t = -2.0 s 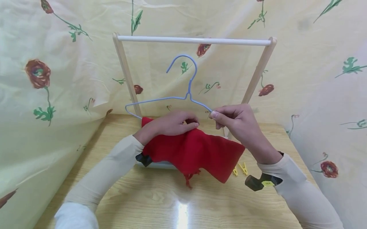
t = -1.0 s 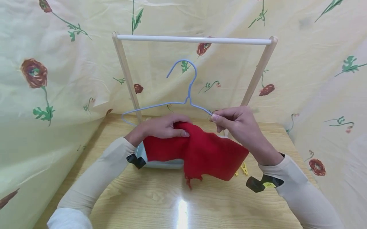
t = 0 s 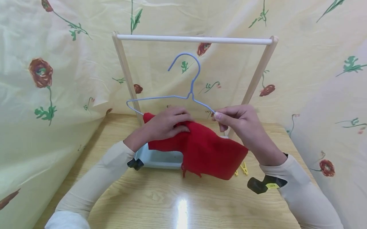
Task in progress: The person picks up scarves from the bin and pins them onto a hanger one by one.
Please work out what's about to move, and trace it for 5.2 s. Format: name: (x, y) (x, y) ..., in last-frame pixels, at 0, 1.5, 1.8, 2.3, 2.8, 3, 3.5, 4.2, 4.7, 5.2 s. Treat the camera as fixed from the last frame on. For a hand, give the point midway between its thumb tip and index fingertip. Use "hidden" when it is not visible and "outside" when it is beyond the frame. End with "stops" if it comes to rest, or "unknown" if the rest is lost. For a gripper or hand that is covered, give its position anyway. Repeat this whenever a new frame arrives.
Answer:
blue wire hanger: (190, 97) (198, 90) (200, 90) (199, 92) (199, 94) (199, 94) (199, 92) (192, 99) (202, 91) (202, 91)
left hand: (198, 127) (168, 122) (169, 125) (166, 133) (170, 136) (169, 135) (168, 126) (167, 123) (170, 118) (164, 122)
right hand: (219, 117) (223, 110) (225, 109) (225, 110) (225, 110) (224, 111) (225, 111) (219, 116) (227, 111) (228, 110)

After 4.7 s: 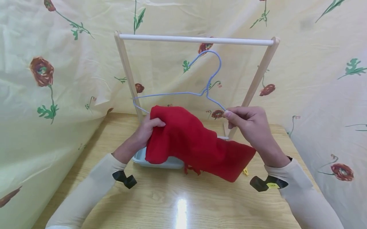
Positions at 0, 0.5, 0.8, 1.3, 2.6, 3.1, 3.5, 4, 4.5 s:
blue wire hanger: (205, 94) (205, 94) (204, 92) (198, 94) (204, 81) (209, 78) (215, 78) (214, 80) (208, 84)
red scarf: (196, 142) (197, 146) (198, 142) (195, 144) (198, 138) (201, 137) (204, 139) (208, 135) (204, 145)
left hand: (172, 120) (166, 123) (160, 118) (159, 114) (161, 124) (165, 127) (169, 134) (172, 127) (230, 133)
right hand: (230, 114) (230, 113) (230, 112) (224, 113) (231, 100) (236, 98) (242, 97) (240, 100) (235, 103)

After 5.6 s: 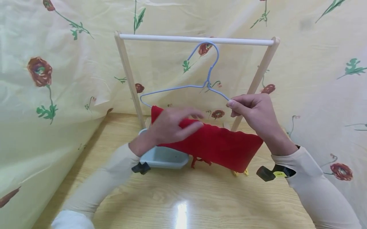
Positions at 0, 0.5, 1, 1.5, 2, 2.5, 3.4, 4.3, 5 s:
blue wire hanger: (206, 85) (207, 87) (205, 91) (204, 89) (204, 91) (198, 88) (197, 88) stops
red scarf: (206, 141) (205, 142) (204, 144) (203, 145) (202, 146) (199, 140) stops
yellow clothespin: (246, 172) (246, 172) (246, 172) (246, 172) (246, 172) (246, 172) (246, 172) (246, 166) (247, 161)
left hand: (209, 122) (183, 93) (181, 99) (178, 98) (177, 98) (173, 96) (172, 95) stops
right hand: (234, 103) (234, 105) (233, 107) (233, 106) (231, 109) (251, 104) (259, 152) (247, 165) (250, 162)

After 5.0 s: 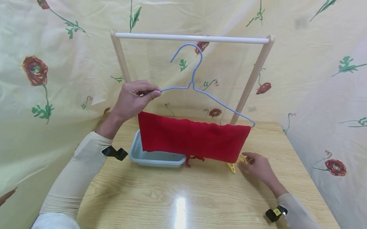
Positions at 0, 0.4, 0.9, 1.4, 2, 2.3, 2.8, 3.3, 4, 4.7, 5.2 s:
blue wire hanger: (192, 86) (190, 86) (191, 86) (190, 85) (190, 85) (194, 85) (196, 82) (196, 79) (205, 82) (211, 85) (209, 86)
red scarf: (193, 139) (192, 138) (192, 138) (191, 136) (192, 137) (194, 135) (199, 134) (203, 136) (203, 139) (203, 144) (202, 146)
yellow clothespin: (243, 158) (244, 154) (249, 154) (260, 143) (244, 131) (220, 123) (184, 112) (172, 107) (163, 109) (155, 117) (153, 121)
left hand: (166, 94) (165, 94) (165, 94) (165, 93) (166, 94) (169, 93) (171, 93) (172, 91) (178, 93) (183, 96) (181, 96)
right hand: (247, 159) (250, 156) (256, 152) (268, 141) (259, 130) (233, 121) (194, 109) (181, 104) (172, 102) (165, 102) (162, 107)

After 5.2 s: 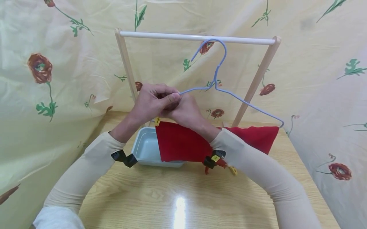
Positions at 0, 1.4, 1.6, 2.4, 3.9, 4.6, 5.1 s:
blue wire hanger: (214, 86) (215, 92) (213, 91) (200, 85) (196, 84) stops
red scarf: (205, 146) (204, 148) (204, 146) (200, 138) (197, 137) stops
yellow clothespin: (158, 121) (157, 122) (156, 121) (149, 114) (144, 111) stops
yellow clothespin: (233, 170) (233, 170) (233, 170) (233, 170) (234, 164) (237, 166) (247, 160)
left hand: (186, 96) (186, 101) (185, 101) (174, 95) (170, 92) stops
right hand: (165, 107) (163, 111) (164, 111) (225, 120) (237, 164) (242, 164) (254, 157)

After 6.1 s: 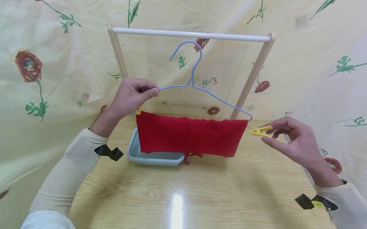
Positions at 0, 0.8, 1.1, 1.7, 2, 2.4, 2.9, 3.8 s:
blue wire hanger: (191, 84) (192, 85) (192, 86) (196, 90) stops
yellow clothespin: (261, 132) (254, 120) (250, 122) (247, 124) (246, 125) (246, 120) (249, 125) (250, 127)
right hand: (273, 134) (268, 121) (260, 122) (258, 126) (256, 126) (252, 122) (256, 123) (250, 99)

